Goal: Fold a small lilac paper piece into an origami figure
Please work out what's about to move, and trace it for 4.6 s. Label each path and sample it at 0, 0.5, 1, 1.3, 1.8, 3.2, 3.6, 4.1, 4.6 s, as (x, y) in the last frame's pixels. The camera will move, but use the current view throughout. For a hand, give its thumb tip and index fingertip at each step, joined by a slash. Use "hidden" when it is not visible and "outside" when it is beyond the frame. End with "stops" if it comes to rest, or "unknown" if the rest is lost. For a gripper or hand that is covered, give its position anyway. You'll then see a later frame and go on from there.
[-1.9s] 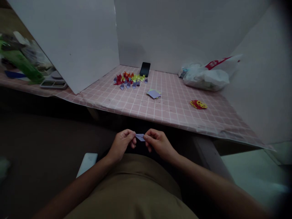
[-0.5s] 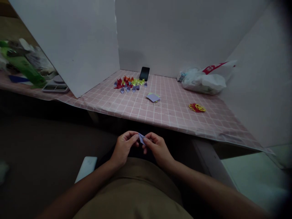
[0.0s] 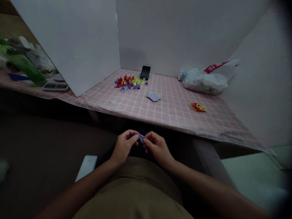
left hand: (139, 136)/(139, 135) (139, 136)/(139, 135) (139, 136)/(140, 135) (139, 136)/(138, 135) (139, 137)/(138, 136) (137, 139)/(133, 135) (137, 134)/(137, 134) (138, 137)/(137, 140) (140, 136)/(141, 138)

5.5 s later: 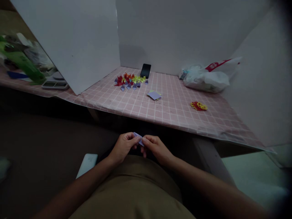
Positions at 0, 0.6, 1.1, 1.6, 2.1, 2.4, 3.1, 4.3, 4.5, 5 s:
left hand: (142, 138)/(140, 142) (142, 138)/(141, 137) (140, 136)/(140, 131) (143, 139)/(142, 136) (143, 140)/(141, 139) stops
right hand: (141, 139)/(141, 147) (142, 138)/(142, 143) (144, 136)/(145, 140) (143, 137)/(144, 141) (141, 138)/(141, 139) (141, 138)/(140, 139) (142, 137)/(143, 141) (143, 140)/(145, 143) (143, 139)/(145, 142) (142, 139)/(145, 139)

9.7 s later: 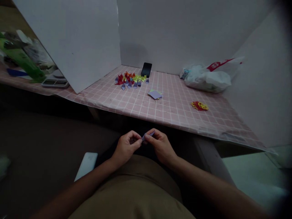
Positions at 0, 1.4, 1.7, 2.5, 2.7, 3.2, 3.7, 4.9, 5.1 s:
left hand: (143, 140)/(141, 141) (144, 138)/(144, 141) (143, 139)/(144, 142) (142, 140)/(141, 138) (140, 139)/(141, 138) (142, 139)/(142, 138) (139, 135)/(140, 134) (141, 139)/(141, 139) (142, 139)/(141, 138)
right hand: (145, 136)/(147, 138) (144, 136)/(145, 138) (144, 136)/(146, 138) (144, 139)/(144, 143) (144, 139)/(144, 143) (144, 140)/(144, 140) (145, 140)/(143, 143) (144, 138)/(146, 142) (144, 136)/(147, 140)

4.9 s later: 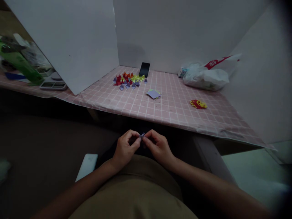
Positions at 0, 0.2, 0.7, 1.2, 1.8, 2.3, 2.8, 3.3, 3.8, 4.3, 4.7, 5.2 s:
small folded lilac origami paper: (142, 137) (142, 137) (142, 137) (142, 138) (141, 143) (143, 135) (143, 136) (143, 137) (145, 135) (147, 129) (146, 131) (145, 135)
left hand: (140, 139)/(140, 139) (141, 139)/(141, 138) (140, 137)/(140, 139) (139, 138)/(141, 140) (141, 137)/(140, 142) (140, 137)/(140, 138) (139, 138)/(140, 140) (142, 138)/(139, 141) (143, 135)/(142, 140) (146, 130)/(145, 132) stops
right hand: (143, 137)/(145, 142) (143, 136)/(146, 140) (142, 138)/(144, 142) (143, 139)/(142, 142) (142, 138)/(144, 142) (144, 136)/(144, 138) (144, 137)/(146, 140) (144, 136)/(147, 139) (146, 134)/(147, 137) (150, 130)/(151, 134) (148, 132)/(149, 137) (147, 132)/(148, 138)

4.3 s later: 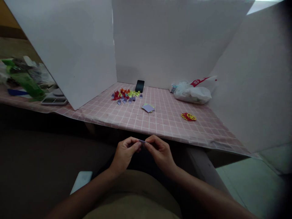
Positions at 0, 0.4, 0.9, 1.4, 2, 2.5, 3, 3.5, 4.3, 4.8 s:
small folded lilac origami paper: (142, 142) (142, 145) (141, 148) (141, 150) (139, 150) (139, 151) (141, 144) (145, 148) (149, 141) (145, 142)
left hand: (141, 143)/(141, 145) (142, 146)/(142, 149) (140, 145)/(141, 147) (141, 146)/(141, 149) (140, 144)/(139, 149) (142, 143)/(139, 150) (142, 144)/(140, 151) (146, 146)/(141, 154) (149, 142)/(148, 147) (145, 140)/(144, 144)
right hand: (145, 143)/(146, 147) (143, 145)/(144, 150) (143, 145)/(144, 151) (142, 148)/(145, 154) (140, 149)/(143, 153) (140, 149)/(144, 155) (142, 146)/(145, 153) (145, 143)/(149, 152) (151, 134)/(151, 146) (148, 140)/(149, 146)

